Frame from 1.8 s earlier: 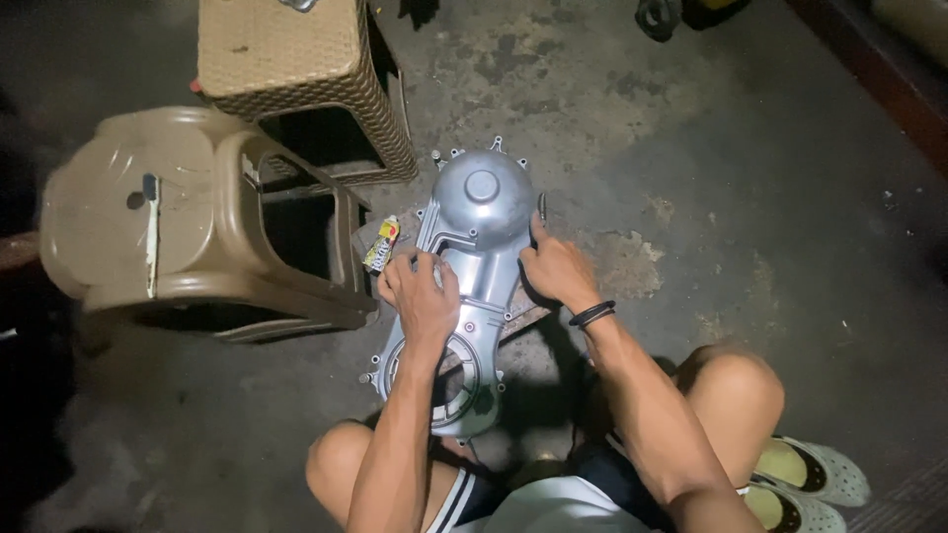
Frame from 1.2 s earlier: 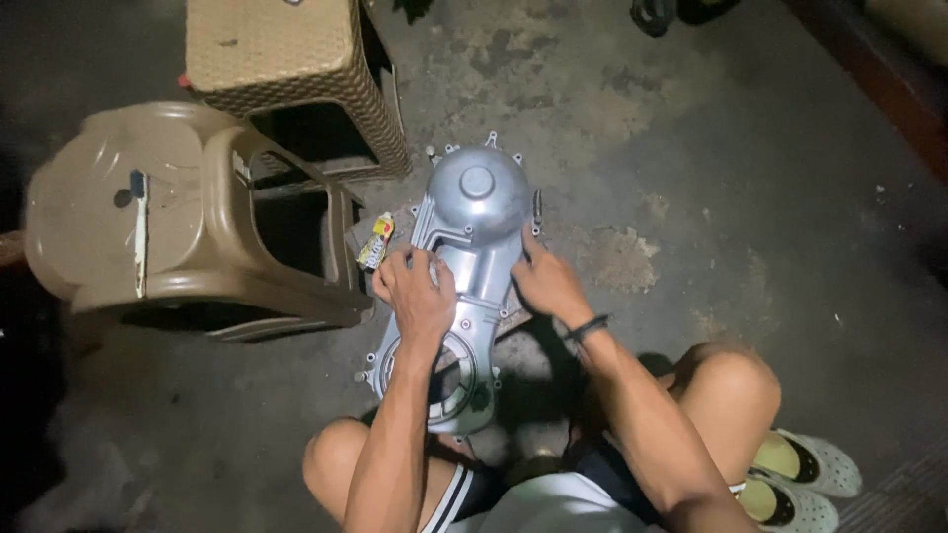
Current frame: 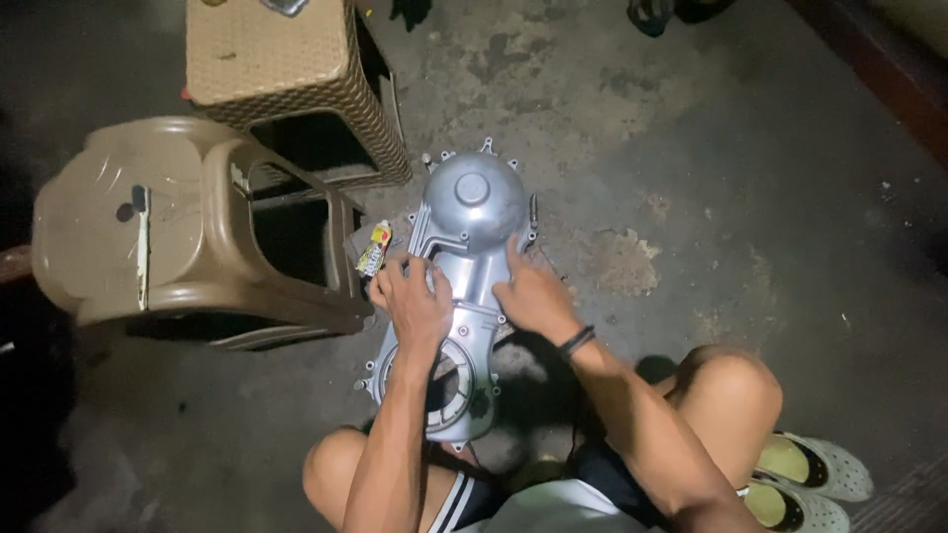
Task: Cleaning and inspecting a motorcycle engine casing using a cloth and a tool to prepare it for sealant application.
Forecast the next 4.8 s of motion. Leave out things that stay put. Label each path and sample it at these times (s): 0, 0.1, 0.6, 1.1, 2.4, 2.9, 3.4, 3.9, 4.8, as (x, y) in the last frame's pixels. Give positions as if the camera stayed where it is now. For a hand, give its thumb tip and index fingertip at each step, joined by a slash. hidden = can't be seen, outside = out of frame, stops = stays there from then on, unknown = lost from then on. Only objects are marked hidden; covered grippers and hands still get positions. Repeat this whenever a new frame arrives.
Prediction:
right hand: (500, 287)/(515, 241) (505, 276)/(521, 234) (502, 281)/(519, 231) (497, 288)/(511, 233) (513, 268)/(521, 227) (509, 271)/(522, 229) (512, 267)/(520, 236) (518, 268)/(517, 222) (519, 281)/(505, 239)

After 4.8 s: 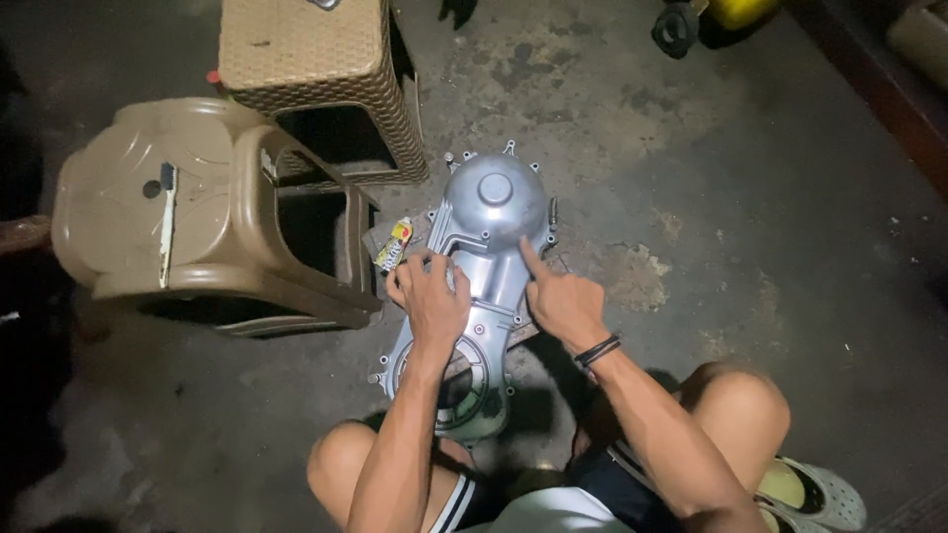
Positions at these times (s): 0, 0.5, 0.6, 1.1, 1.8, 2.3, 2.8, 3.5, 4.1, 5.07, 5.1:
right hand: (537, 285)/(525, 242) (543, 269)/(537, 224) (541, 270)/(531, 226) (545, 264)/(539, 223) (551, 248)/(543, 208) (551, 240)/(548, 213) (547, 241)/(545, 212) (553, 251)/(547, 220) (553, 252)/(538, 215) (549, 240)/(538, 205) (552, 229)/(543, 197)

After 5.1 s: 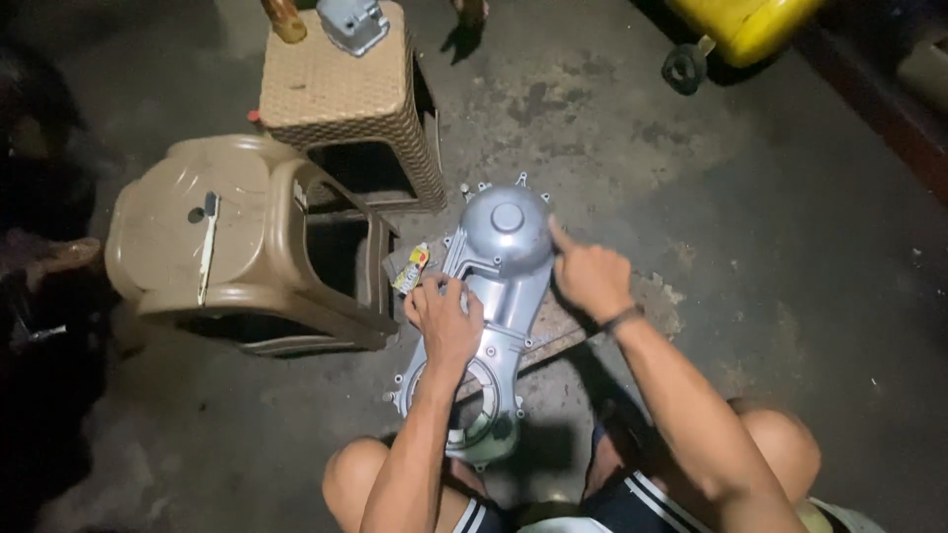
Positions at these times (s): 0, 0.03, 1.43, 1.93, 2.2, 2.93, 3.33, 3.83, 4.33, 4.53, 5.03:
right hand: (562, 262)/(552, 229) (565, 252)/(556, 221) (554, 284)/(539, 251) (559, 289)/(537, 254) (551, 281)/(544, 257) (547, 292)/(526, 257) (550, 281)/(534, 247) (539, 307)/(541, 298) (552, 316)/(531, 284) (551, 322)/(530, 290) (557, 313)/(561, 317)

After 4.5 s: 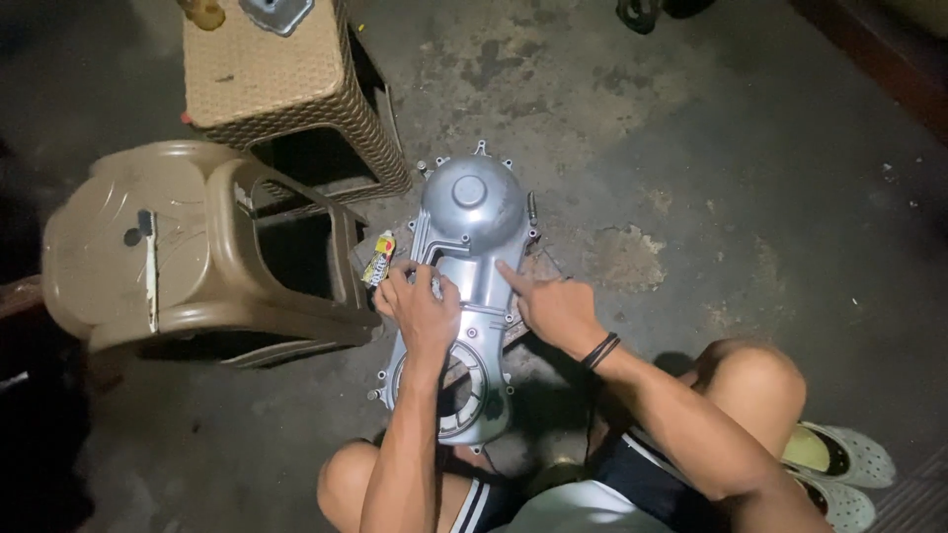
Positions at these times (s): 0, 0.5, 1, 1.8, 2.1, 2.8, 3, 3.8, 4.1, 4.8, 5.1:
right hand: (526, 302)/(501, 272) (528, 292)/(534, 296) (525, 288)/(507, 261) (517, 265)/(525, 225) (513, 264)/(523, 224) (509, 271)/(518, 225) (507, 285)/(509, 231) (512, 273)/(508, 229) (510, 274)/(507, 227) (520, 257)/(520, 213) (510, 266)/(513, 218)

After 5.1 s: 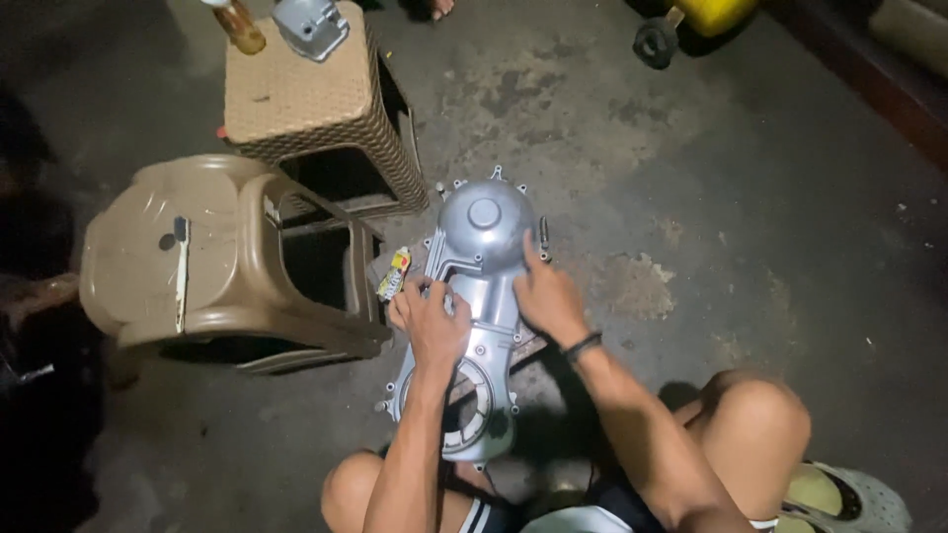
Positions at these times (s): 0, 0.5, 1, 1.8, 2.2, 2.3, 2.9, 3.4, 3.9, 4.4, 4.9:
right hand: (522, 282)/(527, 236) (527, 277)/(530, 233) (533, 277)/(534, 236) (531, 278)/(533, 238) (528, 287)/(527, 242) (534, 272)/(535, 230) (534, 269)/(531, 224) (541, 259)/(530, 219) (535, 267)/(520, 230) (537, 288)/(520, 248) (539, 274)/(523, 232)

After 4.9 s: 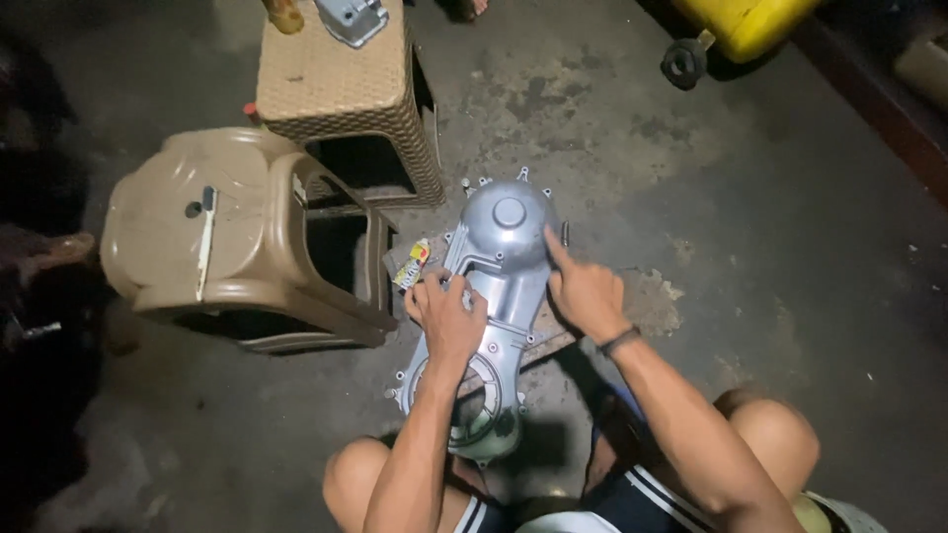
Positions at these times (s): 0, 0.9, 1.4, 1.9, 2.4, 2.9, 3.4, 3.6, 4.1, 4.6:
right hand: (558, 277)/(546, 234) (556, 287)/(536, 248) (564, 274)/(549, 236) (565, 269)/(554, 229) (564, 270)/(553, 228) (555, 296)/(541, 254) (565, 264)/(557, 226) (556, 288)/(552, 250) (553, 283)/(552, 248) (558, 275)/(560, 242)

